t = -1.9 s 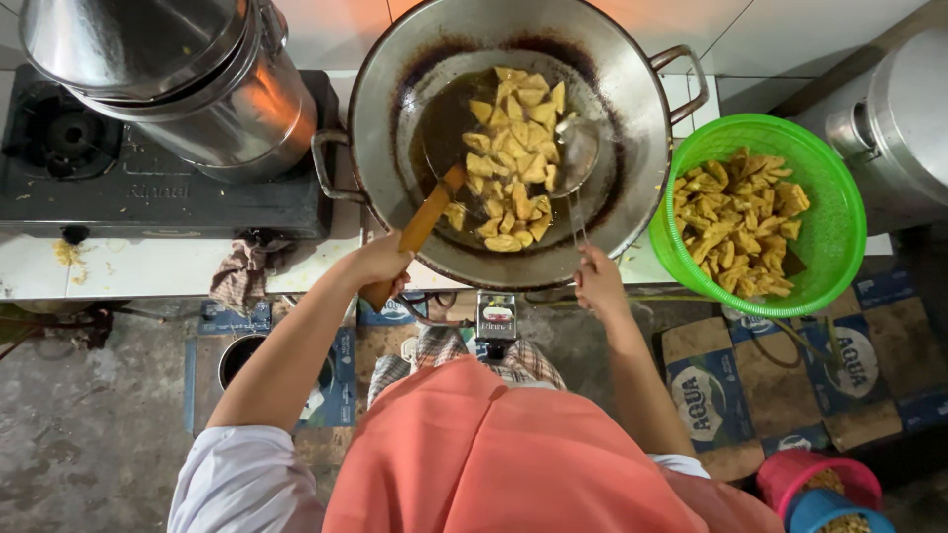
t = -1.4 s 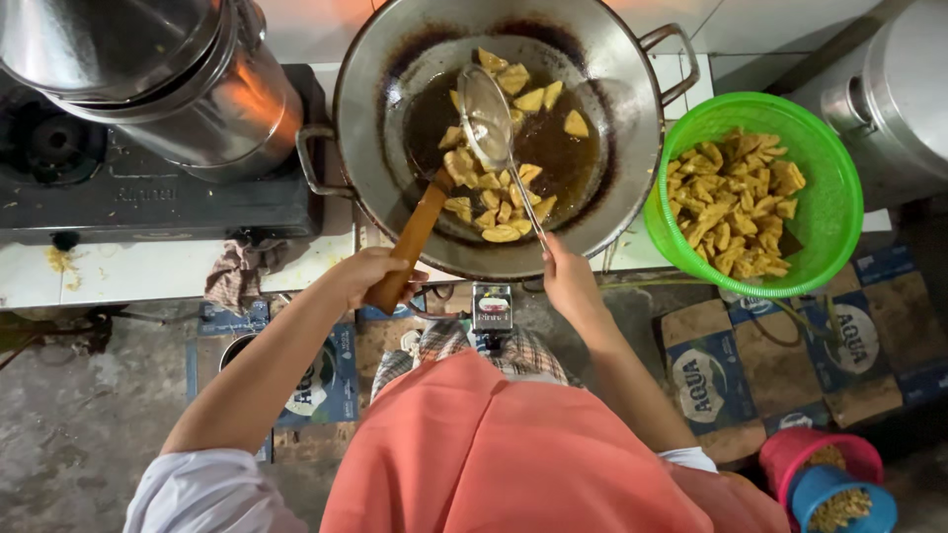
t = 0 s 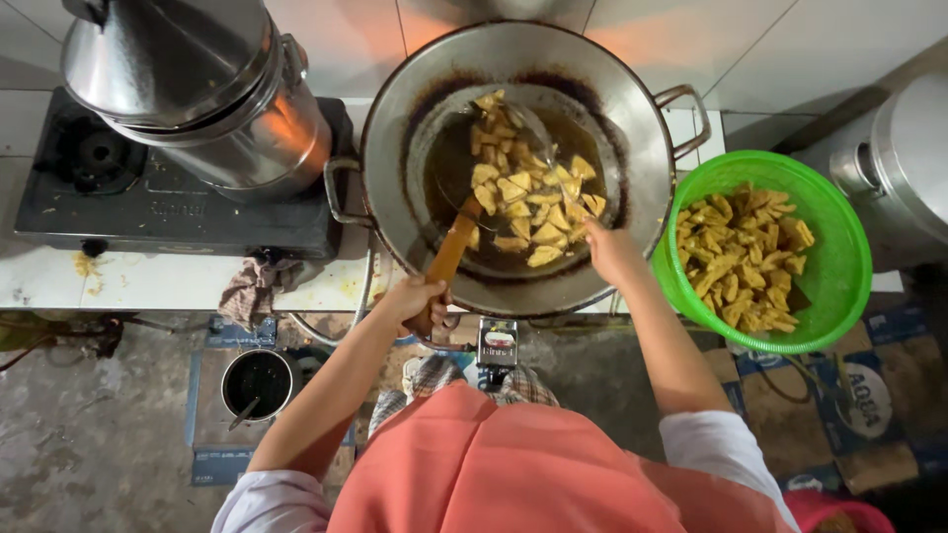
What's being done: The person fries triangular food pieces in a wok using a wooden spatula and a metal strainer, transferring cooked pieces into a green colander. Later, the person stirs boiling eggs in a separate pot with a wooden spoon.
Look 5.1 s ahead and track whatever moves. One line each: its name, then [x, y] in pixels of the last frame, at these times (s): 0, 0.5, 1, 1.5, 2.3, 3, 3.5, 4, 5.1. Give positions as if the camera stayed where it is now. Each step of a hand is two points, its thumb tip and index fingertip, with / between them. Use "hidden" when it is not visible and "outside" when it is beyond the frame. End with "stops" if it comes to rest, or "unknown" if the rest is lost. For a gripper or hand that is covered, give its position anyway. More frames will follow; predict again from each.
large wire skimmer with wooden handle: [472, 207] [478, 210] [466, 194] [446, 169] [431, 158] [437, 178] [460, 192] [455, 188] [435, 156]
metal mesh strainer with wire handle: [536, 142] [581, 144] [638, 176] [557, 220] [486, 230] [585, 158] [508, 123] [614, 133] [481, 186]
heap of fried tofu triangles: [526, 185] [524, 177] [504, 152] [480, 117] [467, 113] [467, 123] [484, 147] [486, 134] [466, 102]
left hand: [449, 283]/[447, 294] [463, 299]/[456, 312] [445, 315]/[439, 316] [423, 306]/[418, 313] [411, 296]/[408, 297] [425, 304]/[418, 308] [439, 316]/[433, 320] [430, 309]/[424, 315] [414, 289]/[407, 296]
right hand: [591, 240]/[585, 222] [621, 273]/[621, 254] [644, 289]/[651, 267] [602, 308]/[595, 291] [568, 318]/[554, 303] [643, 287]/[634, 266] [574, 259]/[574, 232] [634, 249]/[637, 229] [531, 265]/[524, 256]

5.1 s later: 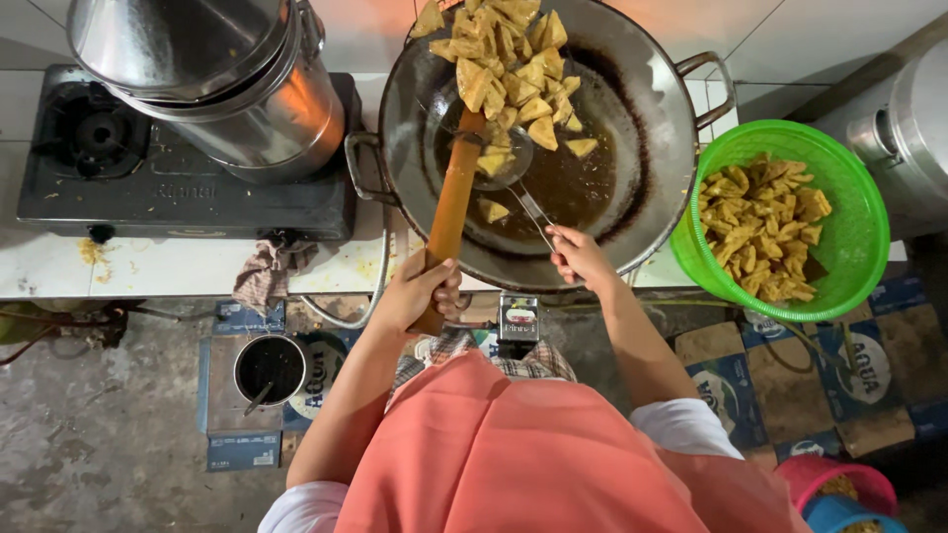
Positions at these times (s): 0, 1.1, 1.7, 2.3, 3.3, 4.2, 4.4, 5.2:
large wire skimmer with wooden handle: [471, 126] [463, 141] [490, 159] [476, 153] [469, 141] [453, 142] [446, 140] [470, 155]
metal mesh strainer with wire handle: [504, 160] [630, 111] [550, 87] [634, 127] [610, 164] [494, 175] [480, 185] [641, 105]
heap of fried tofu triangles: [507, 67] [496, 81] [516, 106] [506, 92] [502, 83] [482, 83] [476, 84] [501, 93]
left hand: [451, 264]/[444, 270] [451, 258]/[445, 266] [469, 267]/[466, 273] [456, 267]/[452, 272] [450, 262]/[449, 266] [438, 262]/[437, 267] [435, 258]/[433, 266] [452, 273]/[446, 282]
right hand: [555, 240]/[547, 231] [663, 230]/[655, 216] [601, 243]/[598, 210] [664, 243]/[665, 225] [663, 258]/[654, 247] [568, 249]/[556, 238] [569, 256]/[553, 246] [701, 226]/[689, 215]

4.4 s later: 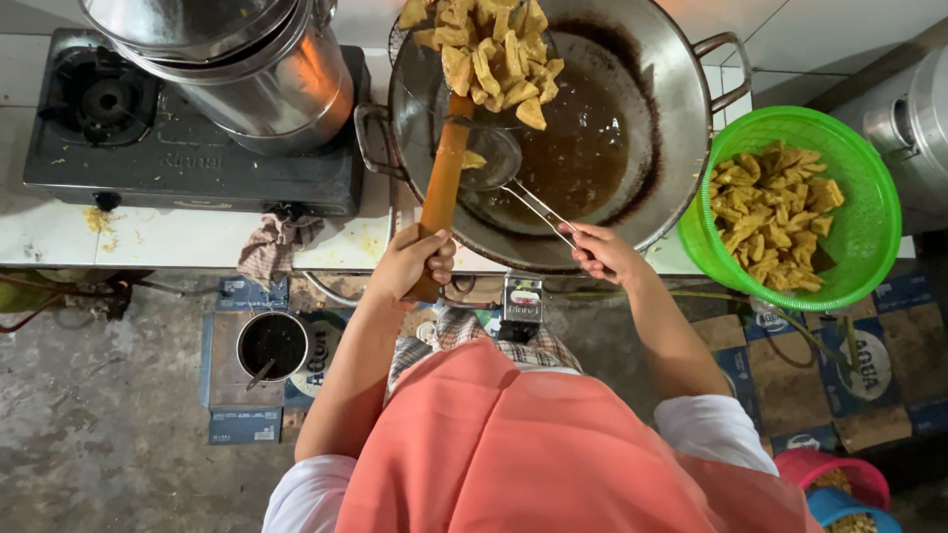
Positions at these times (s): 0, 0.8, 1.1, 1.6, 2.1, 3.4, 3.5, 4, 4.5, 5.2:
large wire skimmer with wooden handle: [459, 110] [483, 127] [502, 133] [498, 138] [496, 136] [505, 135] [506, 134] [515, 140] [544, 149] [554, 190]
metal mesh strainer with wire handle: [490, 163] [659, 83] [629, 46] [605, 51] [610, 43] [633, 52] [638, 54] [655, 58] [669, 82] [683, 127]
heap of fried tofu triangles: [492, 52] [517, 63] [540, 69] [536, 82] [534, 74] [545, 79] [546, 78] [556, 84] [584, 102] [594, 151]
left hand: [444, 231]/[442, 238] [460, 247]/[454, 255] [466, 252]/[465, 257] [474, 266]/[465, 273] [470, 272]/[464, 277] [469, 270]/[466, 271] [470, 270]/[469, 271] [483, 273]/[482, 274] [523, 287]/[522, 288] [557, 325]/[554, 329]
right hand: [577, 237]/[561, 227] [713, 208]/[702, 197] [672, 182]/[670, 159] [646, 198]/[642, 165] [641, 206]/[642, 169] [647, 212]/[650, 183] [650, 213]/[653, 184] [666, 218]/[670, 191] [700, 220]/[699, 194] [714, 250]/[710, 229]

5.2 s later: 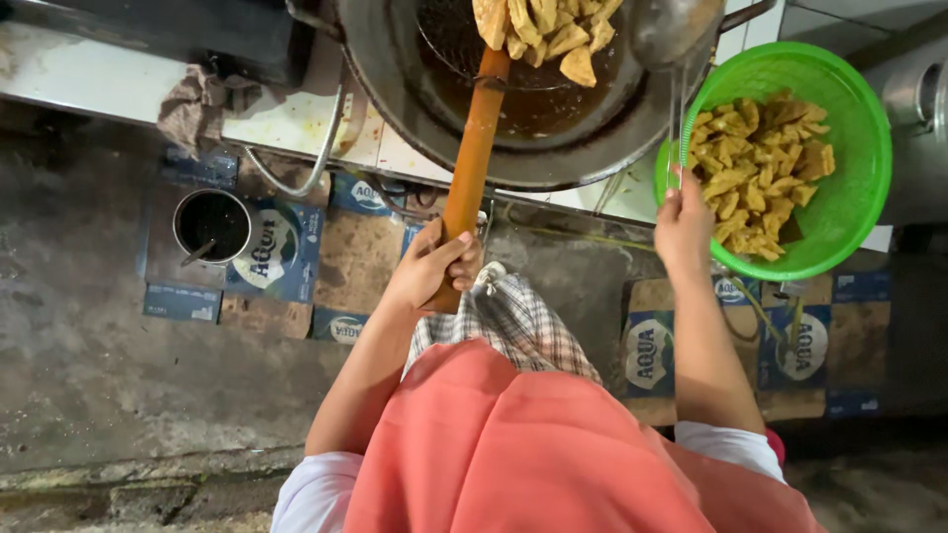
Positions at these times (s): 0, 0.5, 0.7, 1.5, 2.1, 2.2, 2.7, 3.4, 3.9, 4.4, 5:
large wire skimmer with wooden handle: [493, 71] [488, 157] [475, 185] [227, 359] [256, 286] [257, 278] [250, 256] [250, 248] [252, 245] stops
metal mesh strainer with wire handle: [675, 33] [649, 86] [578, 100] [282, 258] [300, 243] [305, 233] [310, 209] [307, 209] [303, 212] [298, 232] [303, 108]
heap of fried tofu triangles: [548, 27] [549, 109] [540, 122] [246, 267] [239, 249] [237, 243] [229, 225] [231, 219] [233, 218] [208, 216] [208, 216]
left hand: [471, 236]/[468, 241] [481, 307]/[476, 309] [498, 343]/[493, 339] [384, 418]/[378, 412] [335, 306]/[334, 309] [331, 296]/[331, 299] [313, 265]/[314, 266] [314, 257]/[316, 252] [313, 261]/[322, 253] [304, 296]/[300, 298] [420, 270]/[432, 252]
right hand: [673, 190]/[675, 166] [650, 240]/[649, 212] [631, 241]/[622, 216] [424, 291]/[407, 282] [382, 260]/[373, 258] [384, 252]/[375, 248] [385, 232]/[379, 228] [382, 233]/[375, 228] [381, 235]/[373, 232] [386, 253]/[376, 249] [463, 271]/[442, 262]

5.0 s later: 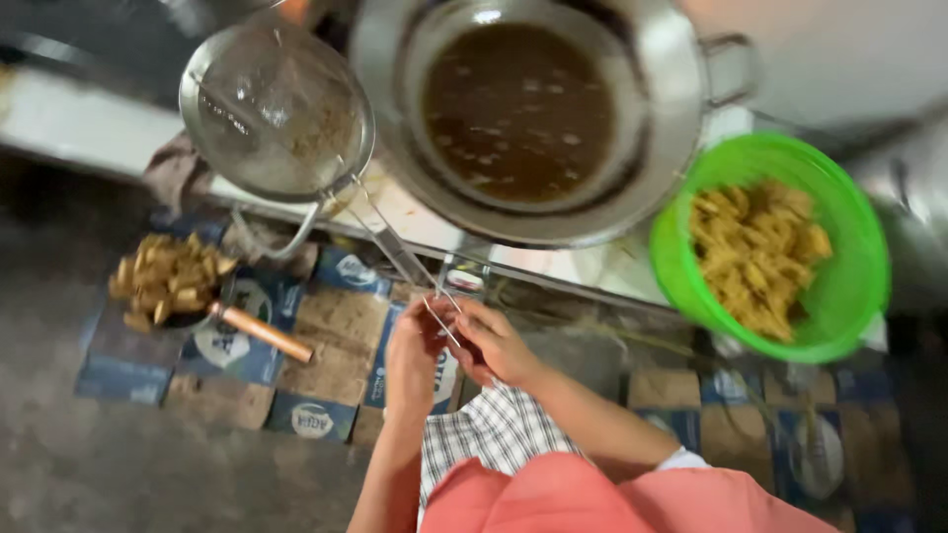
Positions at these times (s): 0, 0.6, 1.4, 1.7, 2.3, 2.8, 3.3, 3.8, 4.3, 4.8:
metal mesh strainer with wire handle: [284, 121] outside outside outside outside outside outside outside outside [762, 2]
handful of yellow tofu triangles: hidden hidden hidden hidden [710, 256] [747, 236] [580, 183] [552, 173] [546, 133] [546, 133]
left hand: [409, 315]/[423, 296] [649, 217]/[654, 219] [665, 135]/[664, 135] [654, 136]/[652, 135] [635, 143]/[636, 143] [623, 134]/[626, 134] [559, 145]/[562, 144] [563, 160]/[567, 158] [695, 186]/[698, 184] [762, 190]/[759, 193]
right hand: [461, 312]/[435, 303] [699, 256]/[696, 249] [686, 289]/[712, 236] [693, 290]/[700, 246] [701, 267]/[737, 235] [758, 230]/[790, 199] [598, 185]/[607, 129] [597, 174]/[601, 131] [743, 203]/[793, 184] [732, 188]/[780, 171]

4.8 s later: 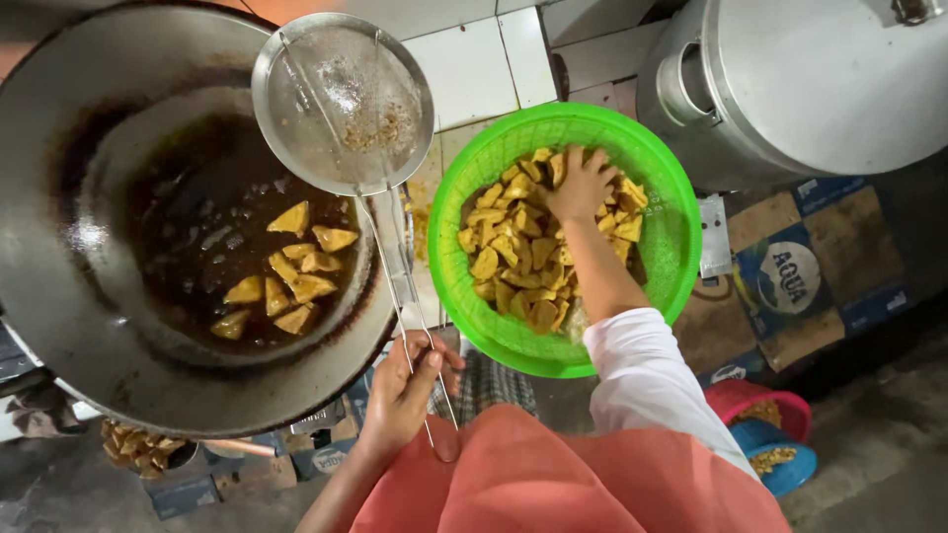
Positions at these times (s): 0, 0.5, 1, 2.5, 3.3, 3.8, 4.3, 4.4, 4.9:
metal mesh strainer with wire handle: [347, 116] [337, 119] [319, 135] [131, 255] [344, 149] [336, 136] [305, 153] [301, 158] [255, 185]
handful of yellow tofu triangles: hidden [565, 175] [556, 168] [259, 302] hidden hidden hidden hidden hidden
left hand: [436, 356]/[441, 351] [430, 347]/[437, 343] [415, 355]/[421, 350] [259, 445]/[264, 437] [408, 373]/[416, 371] [410, 354]/[416, 353] [391, 363]/[397, 362] [389, 367]/[394, 364] [359, 385]/[364, 380]
right hand: [531, 189]/[577, 143] [541, 183]/[568, 152] [552, 183]/[561, 154] [418, 290]/[419, 256] [554, 216]/[598, 166] [558, 215]/[586, 169] [562, 219]/[584, 178] [566, 219]/[582, 182] [584, 204]/[602, 186]

